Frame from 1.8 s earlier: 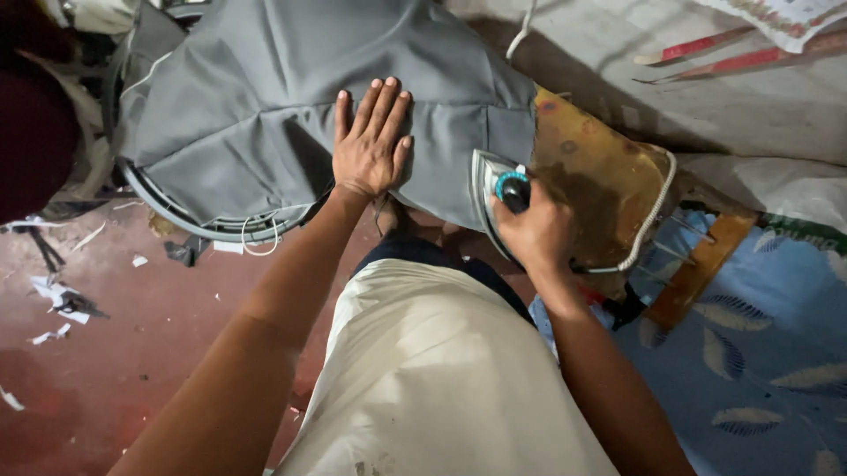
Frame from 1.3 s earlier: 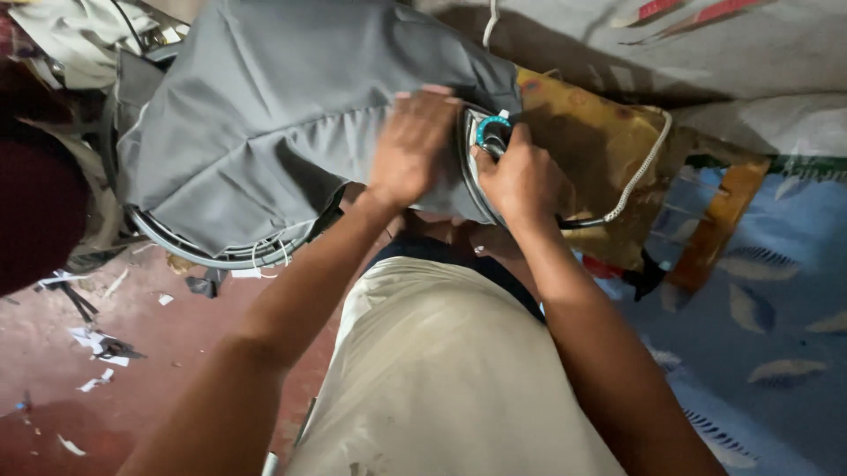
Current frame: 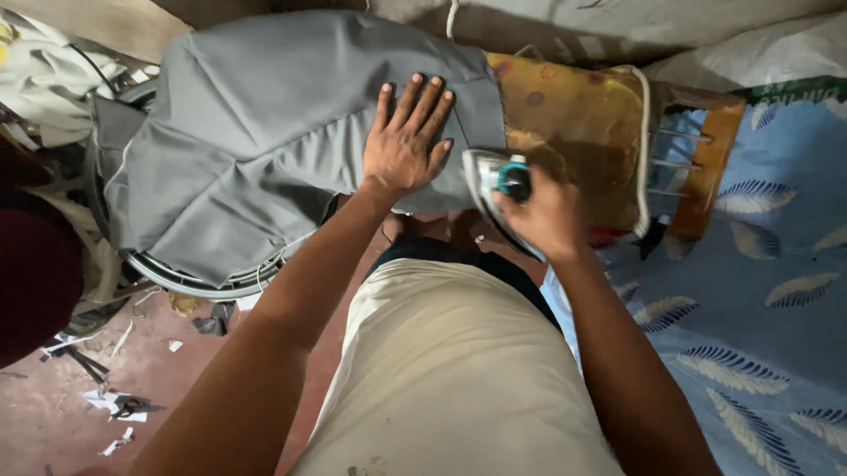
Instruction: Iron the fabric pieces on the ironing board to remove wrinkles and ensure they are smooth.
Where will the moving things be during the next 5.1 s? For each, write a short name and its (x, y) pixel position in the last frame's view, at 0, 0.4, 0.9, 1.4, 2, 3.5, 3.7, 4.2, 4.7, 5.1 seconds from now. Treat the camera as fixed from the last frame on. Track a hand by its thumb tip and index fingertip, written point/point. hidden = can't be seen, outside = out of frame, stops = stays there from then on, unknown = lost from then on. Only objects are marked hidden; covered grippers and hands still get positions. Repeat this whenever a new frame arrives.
black and silver iron with teal dial: (516, 198) (501, 160) (505, 153) (506, 176) (520, 177) (694, 169) (703, 164) stops
grey sewn fabric piece: (302, 135) (302, 135) (302, 135) (302, 135) (302, 135) (308, 153) (314, 154) (270, 248) (348, 145) (372, 132)
left hand: (451, 141)/(450, 93) (438, 138)/(442, 98) (441, 137)/(441, 98) (440, 138)/(445, 98) (449, 141)/(449, 104) (342, 222)/(353, 216) (339, 225)/(350, 216) (119, 364)/(122, 351) (253, 11)/outside (374, 107)/(349, 62)
right hand: (497, 194)/(528, 179) (481, 162)/(508, 149) (490, 151)/(516, 139) (487, 171)/(513, 153) (503, 167)/(537, 144) (691, 147)/(762, 109) (621, 174)/(654, 135) (497, 284)/(480, 290) (585, 77)/(594, 106) (484, 192)/(496, 157)

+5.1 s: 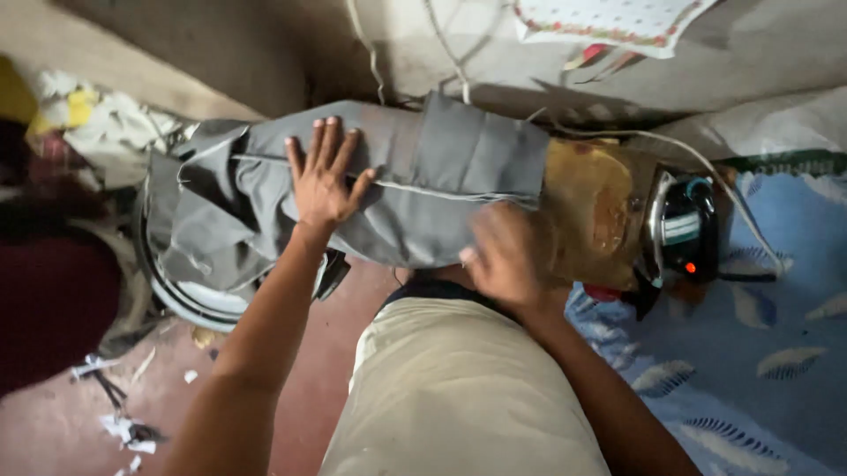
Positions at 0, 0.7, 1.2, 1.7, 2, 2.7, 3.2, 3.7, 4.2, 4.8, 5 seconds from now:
black and silver iron with teal dial: (683, 227) (683, 227) (692, 227) (555, 237) (506, 227) (455, 205) (478, 218) (446, 207) (449, 206) (487, 237) (591, 251)
left hand: (374, 164)/(356, 126) (434, 220)/(427, 165) (497, 238)/(498, 178) (462, 230)/(444, 187) (461, 230)/(436, 177) (423, 234)/(381, 163) (424, 237)/(381, 162) (421, 237)/(378, 161) (422, 234)/(379, 158) (425, 246)/(385, 171) (431, 224)/(391, 171)
right hand: (469, 241)/(479, 211) (628, 226)/(649, 207) (702, 200)/(700, 200) (547, 239)/(553, 206) (487, 227)/(493, 201) (437, 214)/(448, 181) (464, 229)/(479, 200) (434, 217)/(444, 186) (434, 216)/(448, 185) (476, 245)/(484, 213) (571, 257)/(585, 225)

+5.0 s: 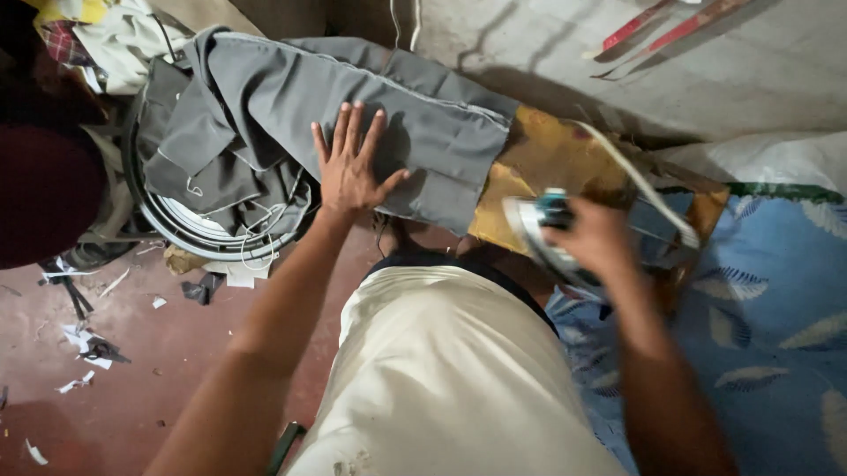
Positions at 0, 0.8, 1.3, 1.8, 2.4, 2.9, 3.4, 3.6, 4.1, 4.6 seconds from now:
black and silver iron with teal dial: (562, 238) (663, 233) (658, 242) (663, 236) stops
red spray bottle with black nozzle: (584, 295) (584, 295) (584, 295) (584, 295) (584, 295) (584, 293) (583, 306) (535, 255) (482, 197) (404, 165)
left hand: (411, 181)/(381, 118) (372, 171)/(349, 139) (272, 107)/(256, 80) (264, 111)/(231, 80) (407, 199)/(420, 161) (432, 211)/(441, 165) (434, 206)/(428, 155) (418, 197)/(408, 147) (380, 174)/(358, 126) (321, 154)/(300, 104)
right hand: (541, 239)/(562, 212) (656, 205)/(677, 209) (662, 208)/(695, 210) (456, 237)/(478, 182) (608, 289)/(645, 285) (586, 304)/(597, 305) (583, 274)/(595, 266) (499, 225)/(511, 223) (425, 170)/(439, 172) (338, 145)/(360, 146)

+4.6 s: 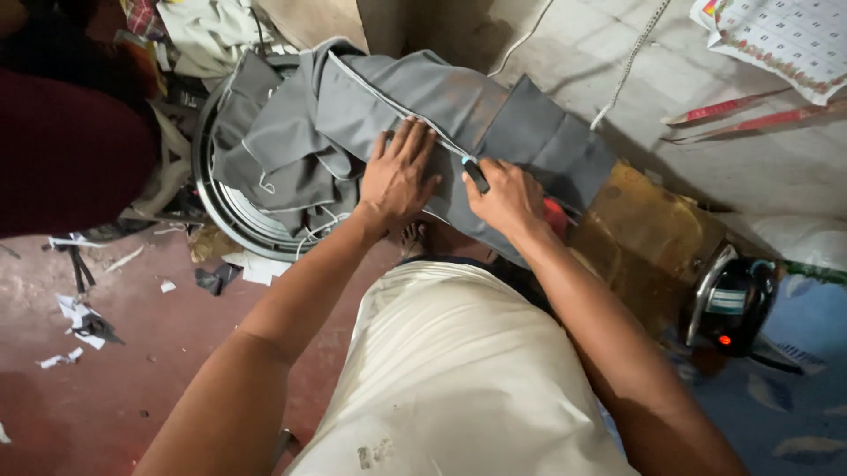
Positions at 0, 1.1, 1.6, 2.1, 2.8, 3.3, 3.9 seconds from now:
black and silver iron with teal dial: (731, 301) (731, 301) (731, 301) (731, 301) (731, 301) (751, 309) (600, 232)
red spray bottle with black nozzle: (527, 205) (526, 208) (586, 282) (646, 353) (632, 341) stops
left hand: (438, 180)/(433, 132) (402, 145)/(403, 111) (495, 213)/(508, 184) (549, 240)/(574, 211) (568, 247)/(579, 210) (576, 260)/(582, 212) (545, 231)/(557, 203)
right hand: (469, 177)/(485, 180) (469, 174)/(482, 175) (567, 238)/(578, 247) (682, 324)/(704, 323) (732, 324)/(756, 331) (759, 275)/(778, 276) (599, 237)/(612, 224)

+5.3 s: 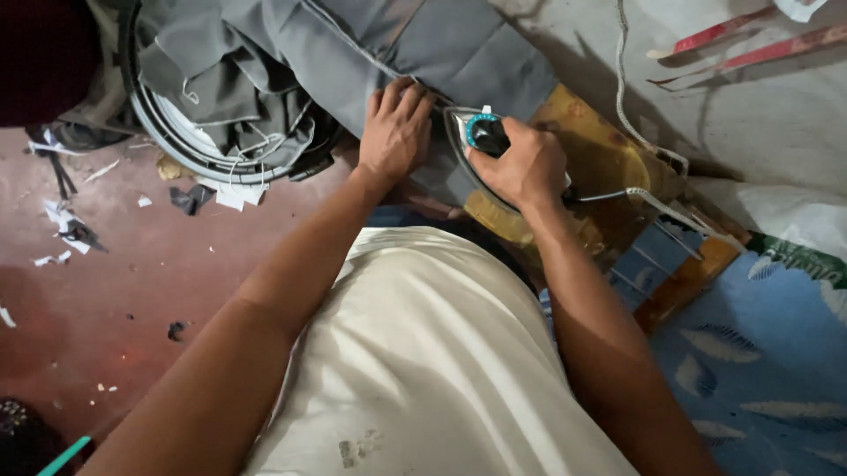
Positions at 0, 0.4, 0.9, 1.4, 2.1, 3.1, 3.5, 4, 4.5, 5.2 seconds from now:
black and silver iron with teal dial: (500, 152) (490, 140) (473, 124) (450, 94) (502, 149) (478, 129) (457, 99) (417, 61) (387, 41) (452, 90)
left hand: (432, 119)/(435, 95) (417, 107)/(413, 75) (389, 76)/(377, 46) (389, 69)/(374, 29) (419, 75)/(369, 29) (383, 64)/(360, 32) (338, 3)/outside outside outside (369, 13)/outside
right hand: (472, 148)/(505, 142) (461, 132)/(493, 120) (443, 117)/(473, 99) (416, 85)/(453, 67) (466, 144)/(507, 137) (446, 132)/(480, 116) (419, 98)/(456, 87) (372, 53)/(408, 34) (350, 34)/outside (424, 89)/(455, 63)

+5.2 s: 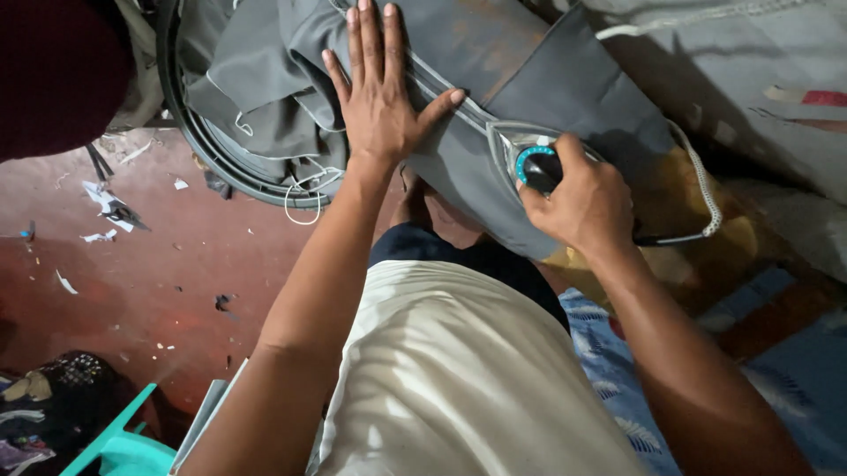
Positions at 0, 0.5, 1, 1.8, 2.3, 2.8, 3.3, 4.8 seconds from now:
black and silver iron with teal dial: (549, 175) (491, 136) (486, 136) (430, 108) (471, 139) (513, 176) (432, 112) (386, 68)
grey sewn fabric piece: (457, 93) (457, 93) (439, 87) (445, 94) (435, 79) stops
left hand: (463, 93)/(386, 11) (396, 50)/outside (340, 7)/outside outside (378, 106)/(386, 69) (374, 102)/(365, 46) (357, 66)/(339, 4) (335, 38)/outside
right hand: (524, 186)/(562, 160) (467, 150)/(499, 105) (462, 146)/(495, 127) (403, 118)/(433, 81) (447, 151)/(477, 113) (488, 181)/(526, 160) (409, 120)/(442, 102) (365, 55)/(401, 35)

